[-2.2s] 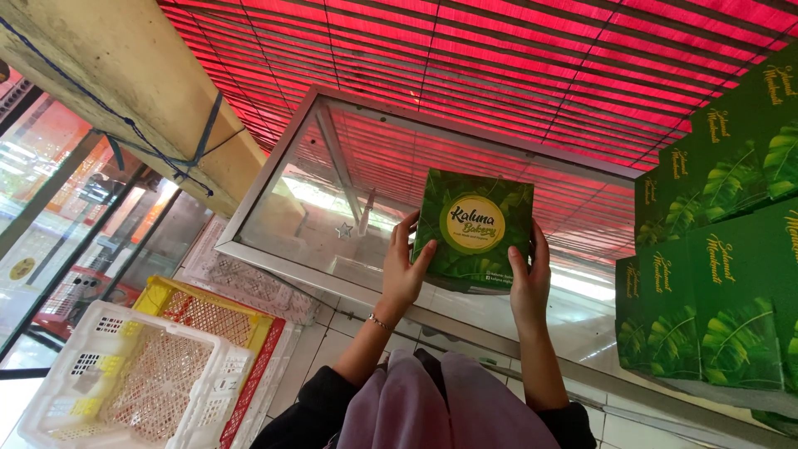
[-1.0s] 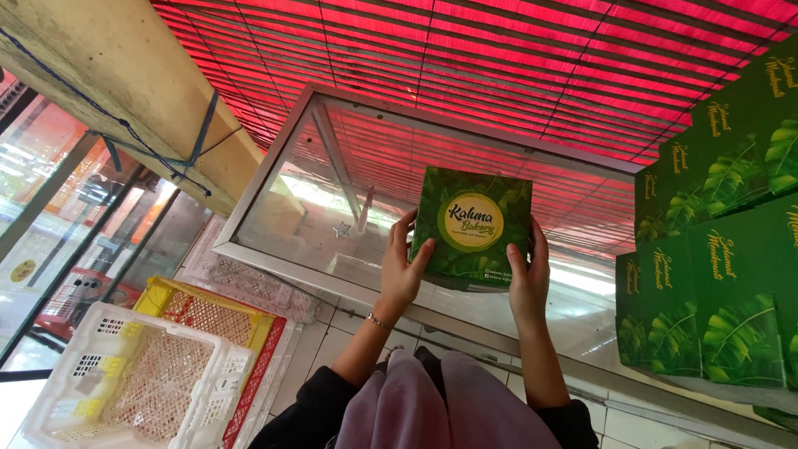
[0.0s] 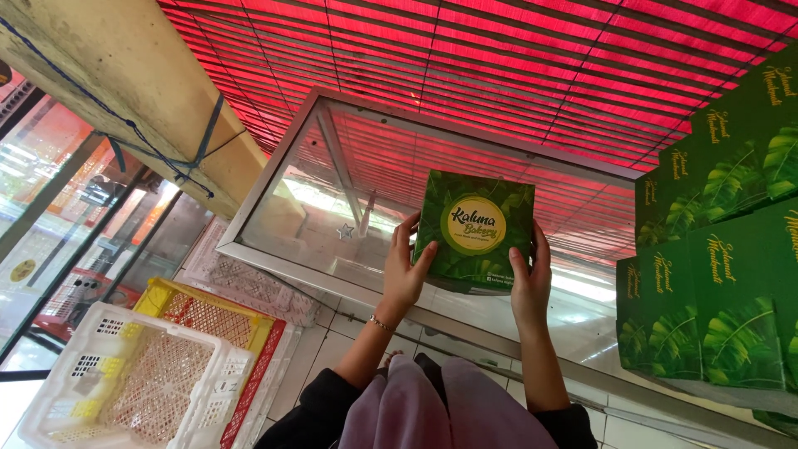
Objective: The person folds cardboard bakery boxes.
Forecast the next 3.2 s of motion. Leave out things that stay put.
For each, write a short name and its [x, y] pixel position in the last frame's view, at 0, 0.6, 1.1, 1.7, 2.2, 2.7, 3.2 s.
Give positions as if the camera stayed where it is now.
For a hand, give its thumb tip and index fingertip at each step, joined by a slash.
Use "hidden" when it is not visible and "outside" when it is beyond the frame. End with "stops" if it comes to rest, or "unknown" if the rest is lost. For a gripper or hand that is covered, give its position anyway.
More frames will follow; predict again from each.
left hand: [435, 244]/[419, 214] [435, 243]/[419, 213] [434, 243]/[419, 211] [434, 242]/[418, 212] [436, 241]/[421, 212] [434, 242]/[421, 209] [410, 236]/[406, 211]

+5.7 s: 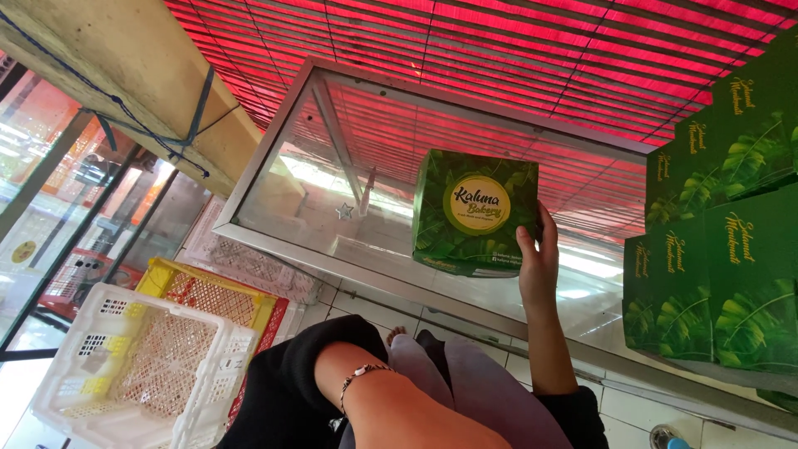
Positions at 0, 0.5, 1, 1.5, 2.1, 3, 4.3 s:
right hand: [522, 229]/[537, 203] [519, 229]/[535, 202] [518, 231]/[534, 206] [517, 233]/[533, 207] [518, 233]/[534, 207] [515, 234]/[532, 208] [511, 256]/[544, 217]

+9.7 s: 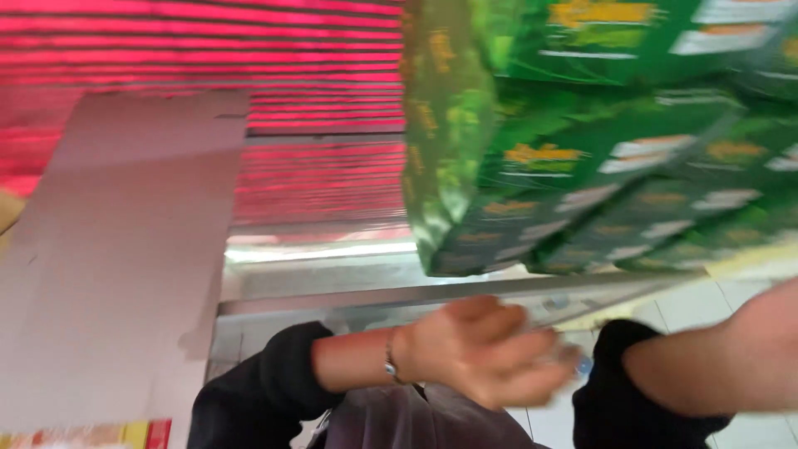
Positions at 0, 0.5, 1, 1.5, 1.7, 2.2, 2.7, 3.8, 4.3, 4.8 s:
flat cardboard box blank: [125, 256] [125, 256] [125, 256] [125, 289] [106, 298] [76, 306] [93, 300] [225, 278] [223, 280] [229, 274]
left hand: [540, 352]/[563, 352] [279, 324]/[282, 315] [127, 319]/[118, 316] [81, 362]/[37, 366] [70, 376]/[29, 379] [12, 395]/outside [24, 391]/outside [215, 385]/[204, 372] [214, 373]/[198, 369] [230, 352]/[211, 330]

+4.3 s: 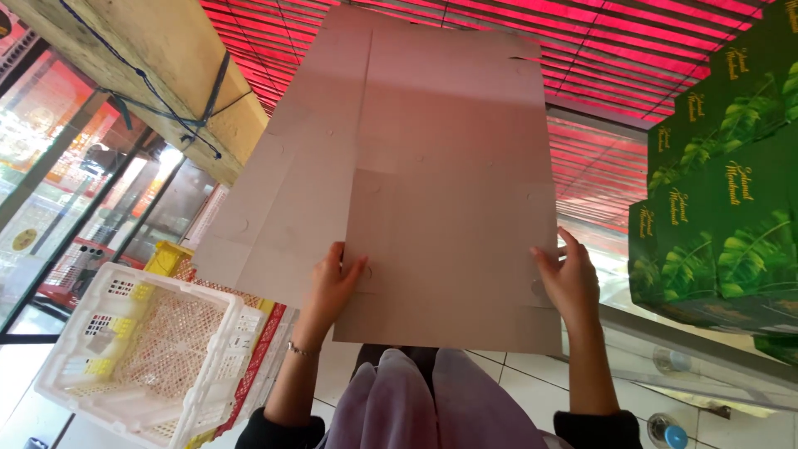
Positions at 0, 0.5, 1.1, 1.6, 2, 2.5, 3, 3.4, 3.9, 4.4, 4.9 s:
flat cardboard box blank: [449, 187] [467, 186] [472, 181] [472, 173] [471, 168] [472, 165] [471, 162] [479, 174] [481, 200] [480, 220] [479, 216]
left hand: [364, 259]/[349, 247] [390, 250]/[383, 222] [416, 246]/[411, 213] [423, 248]/[414, 210] [425, 247]/[415, 209] [432, 236]/[414, 193] [436, 234]/[416, 192] [432, 224]/[415, 182] [369, 255]/[363, 252] [381, 329]/[345, 301] [384, 332]/[368, 316]
right hand: [535, 252]/[561, 229] [520, 241]/[548, 222] [512, 230]/[528, 204] [457, 237]/[484, 205] [459, 232]/[478, 203] [465, 226]/[487, 192] [459, 229]/[486, 191] [512, 229]/[524, 184] [568, 251]/[557, 242] [534, 331]/[572, 297] [541, 329]/[553, 316]

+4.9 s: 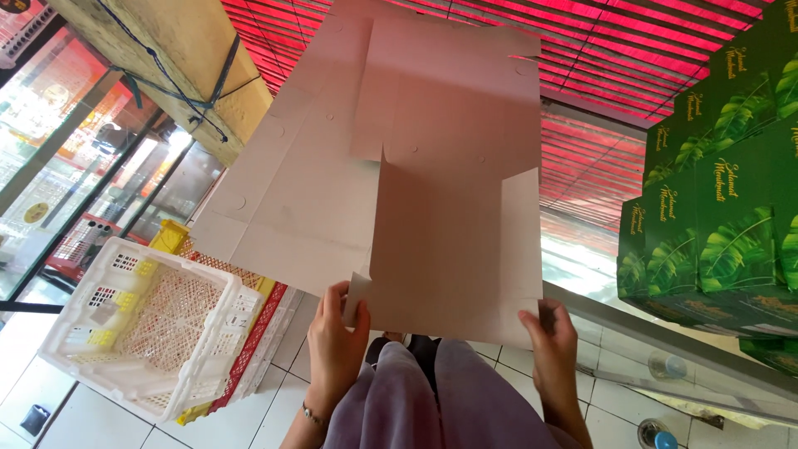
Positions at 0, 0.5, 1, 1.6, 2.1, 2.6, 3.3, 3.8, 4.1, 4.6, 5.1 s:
left hand: [364, 305]/[350, 288] [399, 334]/[392, 291] [385, 323]/[395, 292] [392, 331]/[398, 297] [354, 150]/[350, 146] [385, 155]/[357, 135] [416, 165]/[408, 171] [403, 135]/[394, 141] [374, 113]/[358, 105] [393, 117]/[359, 95] [383, 104]/[370, 80]
right hand: [523, 315]/[536, 304] [470, 343]/[485, 295] [492, 325]/[471, 303] [489, 346]/[473, 298] [542, 165]/[556, 154] [520, 160]/[551, 145] [498, 169]/[491, 159] [492, 151]/[485, 147] [537, 117]/[537, 111] [499, 112]/[525, 104] [498, 106]/[510, 80]

